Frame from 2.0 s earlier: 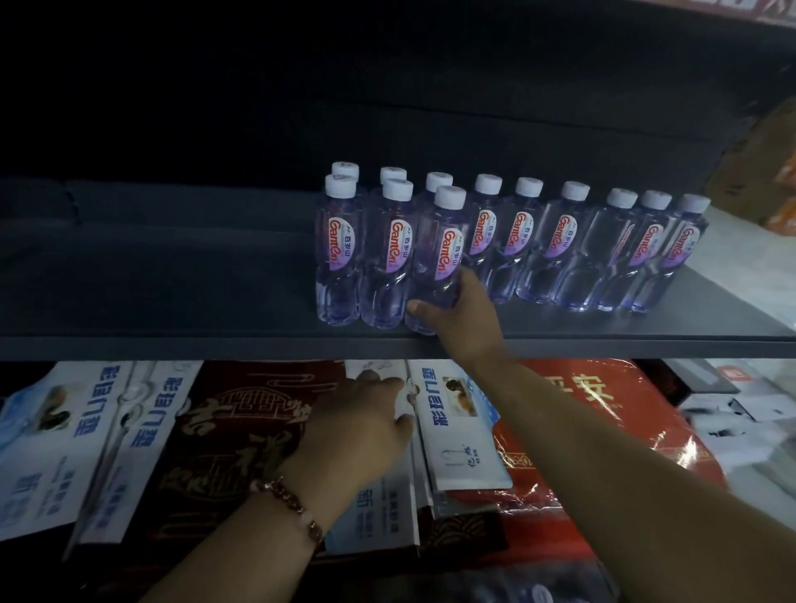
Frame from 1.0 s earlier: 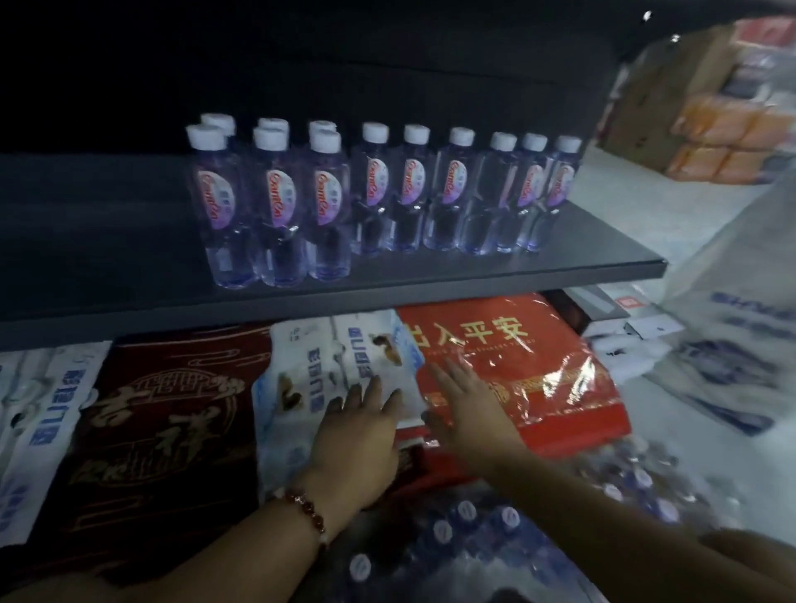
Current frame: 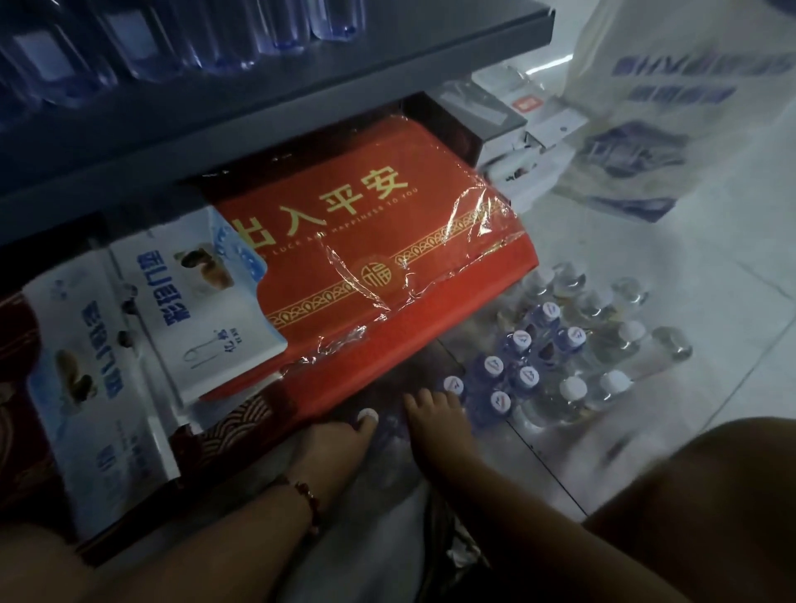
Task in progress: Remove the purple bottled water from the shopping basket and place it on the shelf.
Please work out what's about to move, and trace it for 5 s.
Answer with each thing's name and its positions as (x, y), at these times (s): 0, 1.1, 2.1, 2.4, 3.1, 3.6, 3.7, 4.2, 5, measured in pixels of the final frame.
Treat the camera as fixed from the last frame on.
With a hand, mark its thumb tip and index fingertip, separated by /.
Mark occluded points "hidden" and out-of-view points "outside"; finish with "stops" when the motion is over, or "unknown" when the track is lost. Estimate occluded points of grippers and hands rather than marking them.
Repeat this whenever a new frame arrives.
purple water bottle: (417, 423) (290, 446) outside (1, 481) outside outside outside outside outside
purple water bottle: (376, 435) (182, 548) outside outside outside outside outside outside outside
left hand: (354, 441)/(369, 400) (191, 410)/(188, 426) outside outside outside outside outside outside outside
right hand: (421, 448)/(417, 428) (291, 351)/(312, 351) outside outside outside outside outside outside outside

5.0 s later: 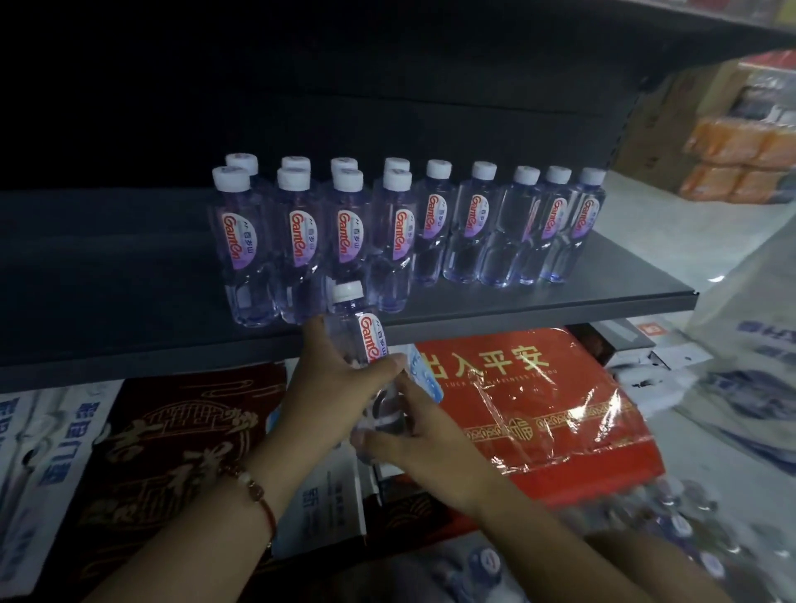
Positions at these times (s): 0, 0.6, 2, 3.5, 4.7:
purple water bottle: (367, 370) (471, 247) (439, 238) stops
purple water bottle: hidden hidden hidden outside (471, 486)
purple water bottle: hidden hidden hidden (578, 589) (390, 572)
left hand: (402, 357)/(354, 318) (417, 405)/(400, 360) (490, 445)/(485, 390) (580, 568)/(577, 560) (479, 490)/(468, 498)
right hand: (354, 436)/(363, 386) (440, 299)/(454, 269) (503, 378)/(517, 325) (619, 600)/(630, 600) (438, 362)/(440, 386)

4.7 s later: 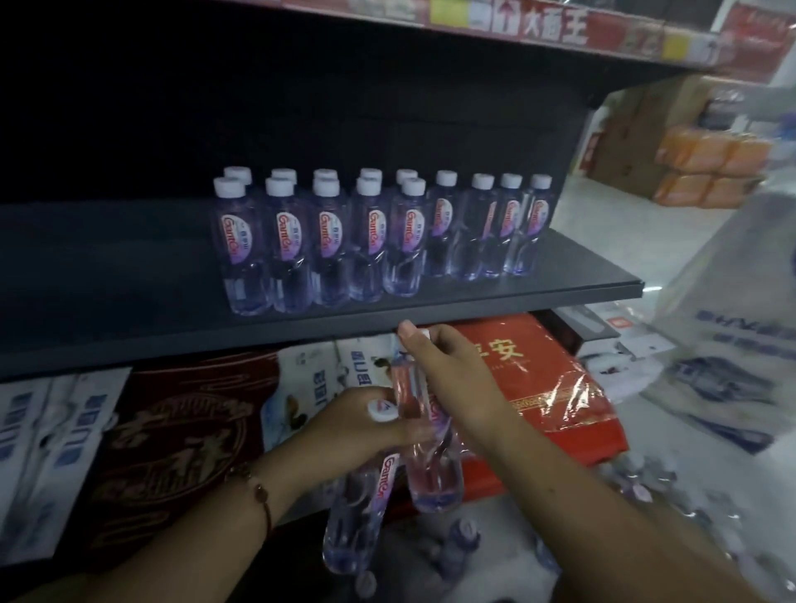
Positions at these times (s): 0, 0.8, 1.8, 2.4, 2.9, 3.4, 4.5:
purple water bottle: (427, 423) (383, 392) (442, 335) (456, 245) (448, 241) (446, 239) (444, 234)
purple water bottle: (363, 491) (328, 411) (371, 366) (376, 316) (372, 298) (375, 309) (464, 296)
left hand: (435, 429)/(425, 433) (324, 311)/(324, 341) (403, 353)/(385, 321) (404, 317)/(384, 270) (399, 294)/(373, 253) (404, 304)/(379, 262) (451, 324)/(441, 278)
right hand: (395, 321)/(406, 352) (373, 388)/(373, 406) (422, 355)/(422, 345) (438, 271)/(442, 259) (428, 279)/(446, 258) (425, 276)/(444, 256) (457, 335)/(459, 312)

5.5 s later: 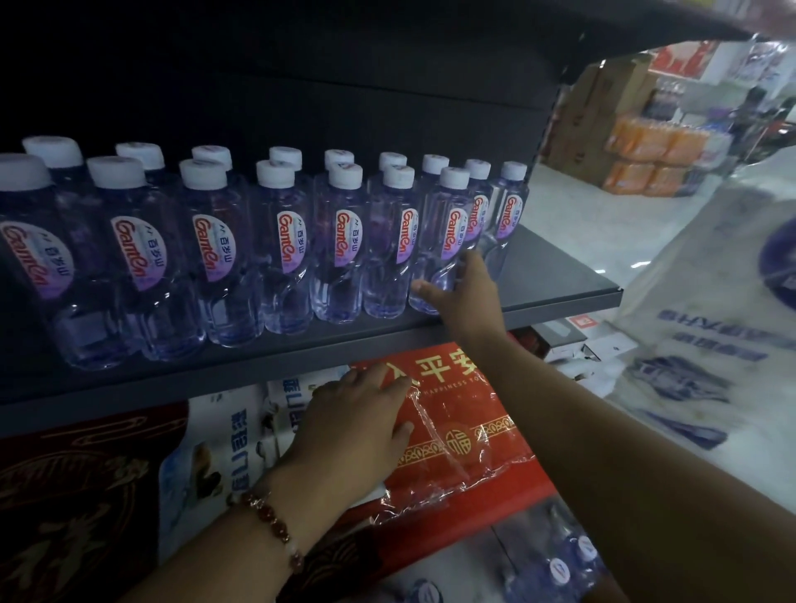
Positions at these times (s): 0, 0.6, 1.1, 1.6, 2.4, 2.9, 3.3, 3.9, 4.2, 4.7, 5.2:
purple water bottle: hidden hidden outside outside (599, 578) (628, 546) (535, 515) (449, 468) (507, 460) (449, 507) (471, 470)
purple water bottle: hidden hidden outside (565, 595) (558, 555) (535, 527) (432, 599) (368, 580) (375, 493) (339, 470) (378, 440)
left hand: (419, 405)/(416, 353) (526, 523)/(526, 463) (585, 594)/(593, 555) (563, 575)/(567, 568) (577, 529)/(549, 509) (553, 424)/(539, 438) (573, 524)/(537, 467) (442, 414)/(432, 427) (378, 327)/(375, 335) (325, 300)/(333, 323) (441, 425)/(363, 312)
right hand: (413, 283)/(445, 259) (553, 476)/(575, 418) outside/(624, 581) outside/(593, 570) (611, 551)/(610, 540) (647, 456)/(646, 465) (545, 378)/(522, 386) (400, 481)/(401, 422) (478, 420)/(451, 426) (417, 455)/(363, 469) (452, 426)/(404, 426)

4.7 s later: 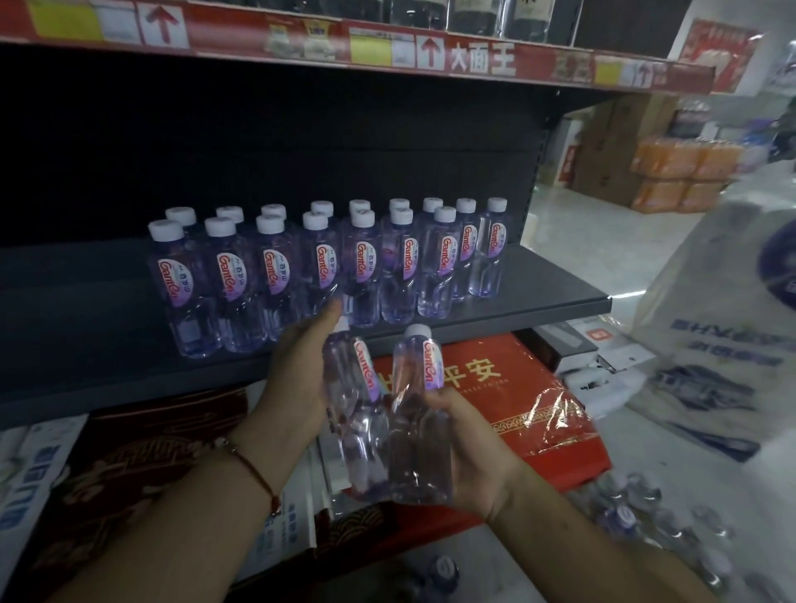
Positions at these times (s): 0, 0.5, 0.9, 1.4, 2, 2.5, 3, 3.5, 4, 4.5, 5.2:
purple water bottle: (420, 415) (441, 402) (478, 359) (491, 270) (477, 262) (470, 256) stops
purple water bottle: (357, 408) (381, 385) (398, 364) (395, 343) (399, 338) (397, 343) (410, 351) (473, 328) (505, 264) (498, 256) (496, 258)
left hand: (346, 297)/(354, 316) (423, 377)/(372, 306) (435, 369)/(404, 320) (426, 346)/(400, 305) (427, 339)/(404, 299) (426, 344)/(401, 299) (445, 351)/(411, 311) (465, 367)/(458, 321) (457, 374)/(447, 322) (448, 386)/(443, 335) (413, 540)/(423, 484)
right hand: (406, 394)/(373, 410) (432, 379)/(405, 390) (453, 375)/(459, 353) (471, 293)/(477, 267) (460, 288)/(468, 269) (456, 286)/(465, 265) (412, 402)/(407, 361) (463, 372)/(467, 355) (485, 298)/(500, 278) (476, 286)/(495, 269) (455, 537)/(463, 472)

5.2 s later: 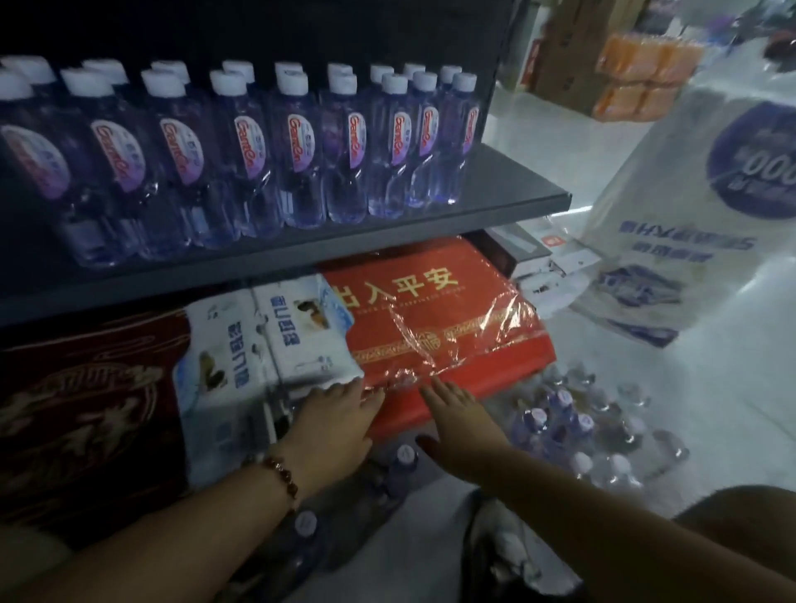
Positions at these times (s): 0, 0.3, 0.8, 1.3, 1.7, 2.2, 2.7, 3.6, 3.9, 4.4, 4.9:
purple water bottle: (397, 474) (397, 474) (412, 476) (427, 479) (407, 439) (381, 336) (356, 317) (244, 363) (126, 363) outside outside
purple water bottle: (301, 543) (302, 543) (304, 543) (306, 542) (314, 478) (301, 358) (275, 365) (175, 366) (45, 376) outside outside
left hand: (374, 434)/(383, 385) (326, 545)/(328, 514) unknown
right hand: (415, 428)/(422, 371) (398, 494)/(400, 441) unknown

